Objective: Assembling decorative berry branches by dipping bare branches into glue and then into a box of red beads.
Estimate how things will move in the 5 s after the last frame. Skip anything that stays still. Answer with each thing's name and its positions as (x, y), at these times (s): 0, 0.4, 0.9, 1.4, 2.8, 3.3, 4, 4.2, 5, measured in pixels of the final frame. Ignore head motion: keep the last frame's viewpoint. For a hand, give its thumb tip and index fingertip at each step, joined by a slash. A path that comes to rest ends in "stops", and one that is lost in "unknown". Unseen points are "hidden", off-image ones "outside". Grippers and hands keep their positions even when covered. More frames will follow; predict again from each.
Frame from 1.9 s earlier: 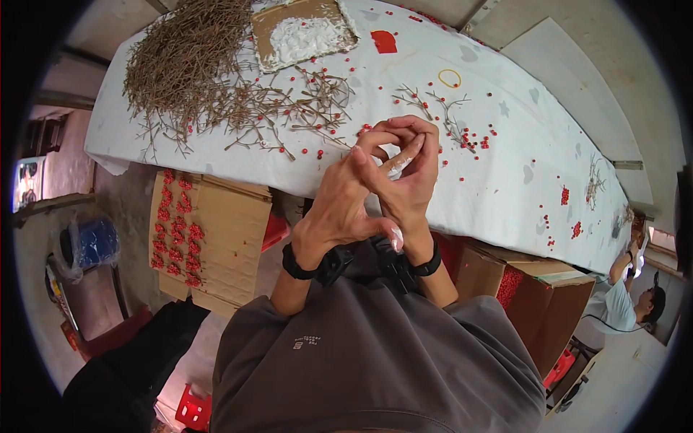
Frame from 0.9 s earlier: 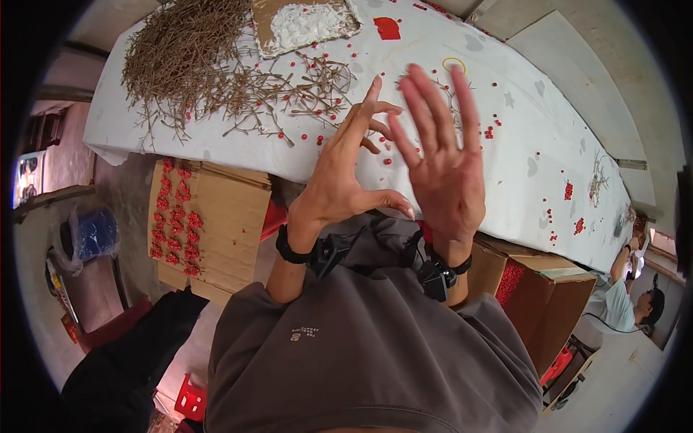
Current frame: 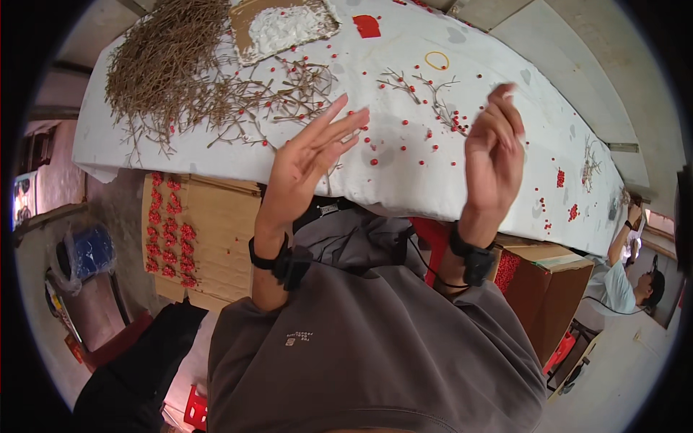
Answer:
small forked twig sprig: hidden hidden hidden hidden hidden (288, 106) (320, 121) (316, 133) (282, 117)
left hand: (346, 138)/(358, 105) (329, 134)/(355, 115) (423, 181)/(394, 54) (336, 95)/(325, 25) (146, 45)/(148, 38) (261, 81)/(303, 55) (254, 101)/(314, 82) (291, 136)/(309, 113) (224, 96)/(229, 91)
right hand: (506, 108)/(507, 92) (511, 112)/(439, 48) (430, 151)/(382, 97) (394, 153)/(382, 92) (434, 98)/(425, 88) (355, 124)/(368, 74) (365, 132)/(365, 114) (348, 139)/(347, 123) (306, 118)/(297, 110)

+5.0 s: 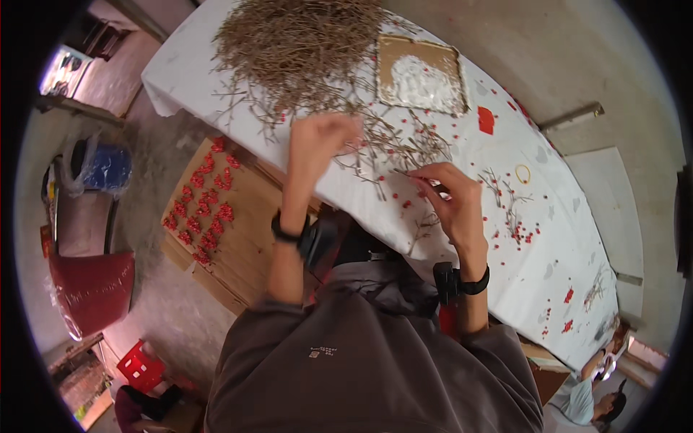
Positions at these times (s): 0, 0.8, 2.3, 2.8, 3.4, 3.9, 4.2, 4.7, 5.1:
small forked twig sprig: (403, 172) (436, 178) (439, 157) (436, 88) (430, 89) (433, 87) (442, 73) (431, 85) (431, 86)
left hand: (355, 121)/(358, 117) (274, 37)/(277, 33) (421, 149)/(427, 144) (365, 149)/(375, 157) (361, 146)/(374, 157) (358, 145)/(374, 159) stops
right hand: (423, 184)/(419, 174) (447, 196)/(447, 182) (456, 169)/(457, 154) (460, 94)/(455, 89) (461, 92)/(443, 84) (461, 88)/(449, 82) (460, 71)/(457, 67) (445, 78)/(447, 78) (445, 80)/(447, 78)

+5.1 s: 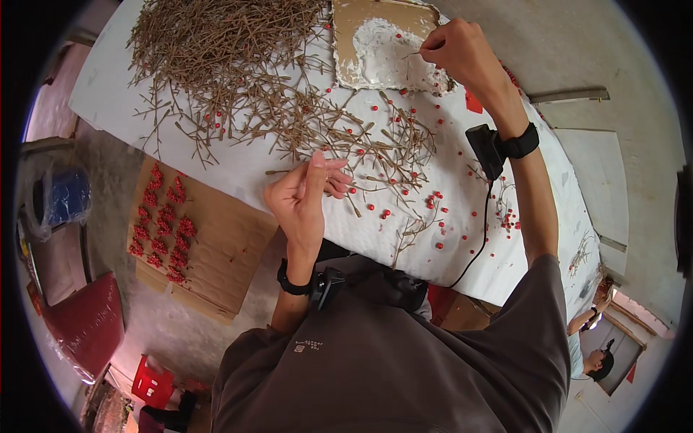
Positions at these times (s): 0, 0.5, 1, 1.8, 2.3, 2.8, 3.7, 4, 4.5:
small forked twig sprig: (408, 56) (434, 68) (438, 103) (432, 135) (474, 205) (472, 223) (400, 145) (406, 136) (407, 132)
left hand: (315, 155)/(338, 164) (349, 158)/(360, 156) (431, 140)/(429, 119) (434, 168)/(442, 154) (451, 245)/(458, 227) (442, 256)/(455, 248) (373, 178)/(389, 177) (375, 165)/(390, 165) (379, 163)/(392, 166)
right hand: (427, 49)/(429, 45) (453, 96)/(459, 87) (452, 150)/(457, 146) (453, 190)/(458, 184) (467, 239)/(463, 220) (466, 255)/(458, 254) (465, 110)/(465, 100) (463, 94)/(461, 82) (460, 85)/(462, 83)

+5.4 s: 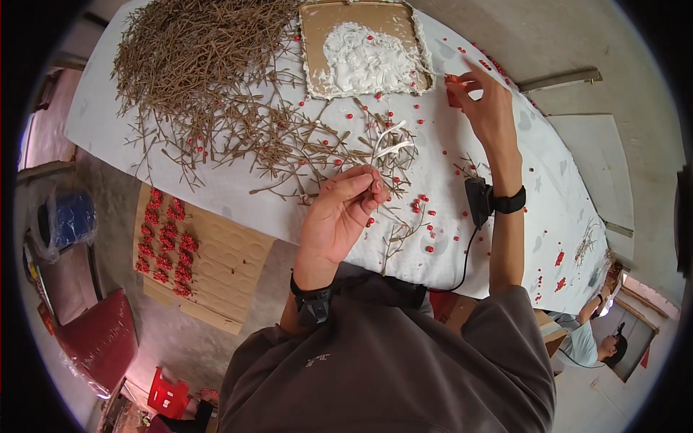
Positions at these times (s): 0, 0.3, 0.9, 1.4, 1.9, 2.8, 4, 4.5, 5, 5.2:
small forked twig sprig: (387, 144) (385, 133) (390, 134) (414, 170) (407, 184) (420, 194) (404, 171) (400, 164) (371, 153) (376, 156)
glue-coated applicator stick: (422, 65) (422, 87) (434, 171) (437, 176) (463, 185) (450, 191) (429, 246) (461, 176) (481, 181) (442, 192)
left hand: (355, 177)/(372, 175) (366, 173)/(381, 165) (371, 176)/(390, 163) (378, 205)/(405, 194) (375, 216)/(398, 209) (366, 224)/(392, 214) (375, 210)/(387, 198) (363, 212)/(377, 195) (353, 196)/(373, 181) (360, 197)/(378, 181)
right hand: (457, 85)/(460, 70) (459, 88)/(452, 78) (476, 194)/(469, 184) (487, 197)/(475, 183) (498, 205)/(489, 200) (494, 203)/(479, 195) (457, 253)/(445, 263) (502, 185)/(480, 193) (504, 211)/(501, 201) (484, 215)/(477, 211)

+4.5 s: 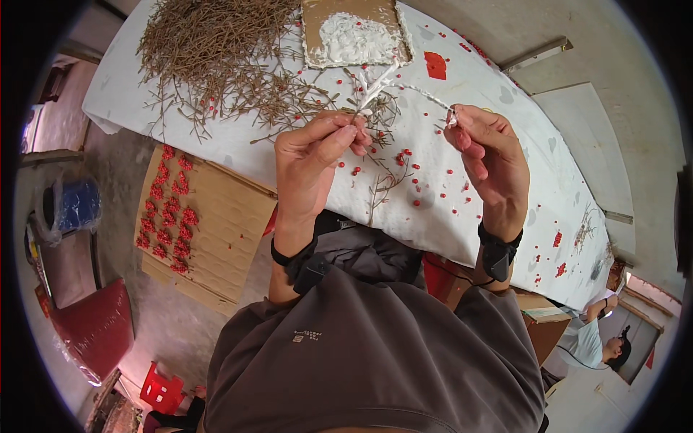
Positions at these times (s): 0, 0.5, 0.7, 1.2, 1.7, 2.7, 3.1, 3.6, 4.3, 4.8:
small forked twig sprig: (371, 93) (348, 88) (353, 91) (364, 95) (372, 103) (374, 99) (372, 104) (371, 104) (361, 97) (358, 94)
glue-coated applicator stick: (420, 93) (436, 91) (404, 101) (371, 107) (393, 84) (366, 112) (398, 93) (386, 99) (392, 98) (390, 88)
left hand: (342, 134)/(354, 120) (335, 122)/(352, 113) (340, 123)/(356, 114) (334, 133)/(361, 122) (335, 136)/(369, 131) (357, 132)/(364, 121) (355, 134)/(365, 123) (356, 132)/(363, 120) (351, 131)/(349, 115) (345, 131)/(342, 112)
right hand: (465, 109)/(446, 119) (471, 132)/(464, 120) (453, 139)/(442, 127) (439, 127)/(416, 112) (455, 92)/(430, 78) (440, 139)/(416, 120) (436, 127)/(426, 105) (427, 128)/(412, 111) (426, 128)/(418, 114) (431, 121)/(423, 108)

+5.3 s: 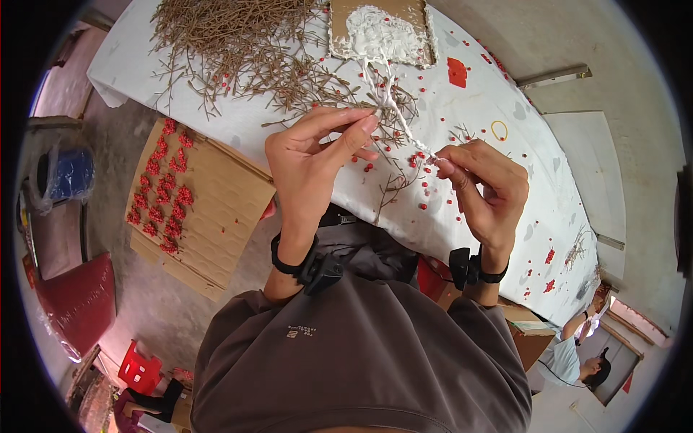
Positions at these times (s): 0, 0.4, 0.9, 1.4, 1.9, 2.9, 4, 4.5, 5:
small forked twig sprig: (378, 91) (377, 92) (376, 93) (377, 95) (383, 97) (392, 100) (377, 88) (392, 99) (395, 106)
glue-coated applicator stick: (403, 123) (405, 114) (473, 75) (420, 108) (433, 101) (409, 107) (427, 99) (403, 112) (426, 109)
left hand: (366, 124)/(367, 109) (364, 123)/(365, 108) (358, 125)/(358, 112) (355, 123)/(355, 106) (346, 118)/(347, 104) (359, 123)/(368, 114) (351, 116)/(378, 113) (355, 129)/(382, 126) (354, 130)/(382, 132)
right hand: (445, 159)/(439, 152) (449, 140)/(439, 137) (499, 104)/(492, 95) (465, 135)/(454, 130) (469, 123)/(455, 123) (453, 129)/(442, 117) (463, 140)/(459, 127) (467, 127)/(449, 108) (477, 128)/(468, 112)

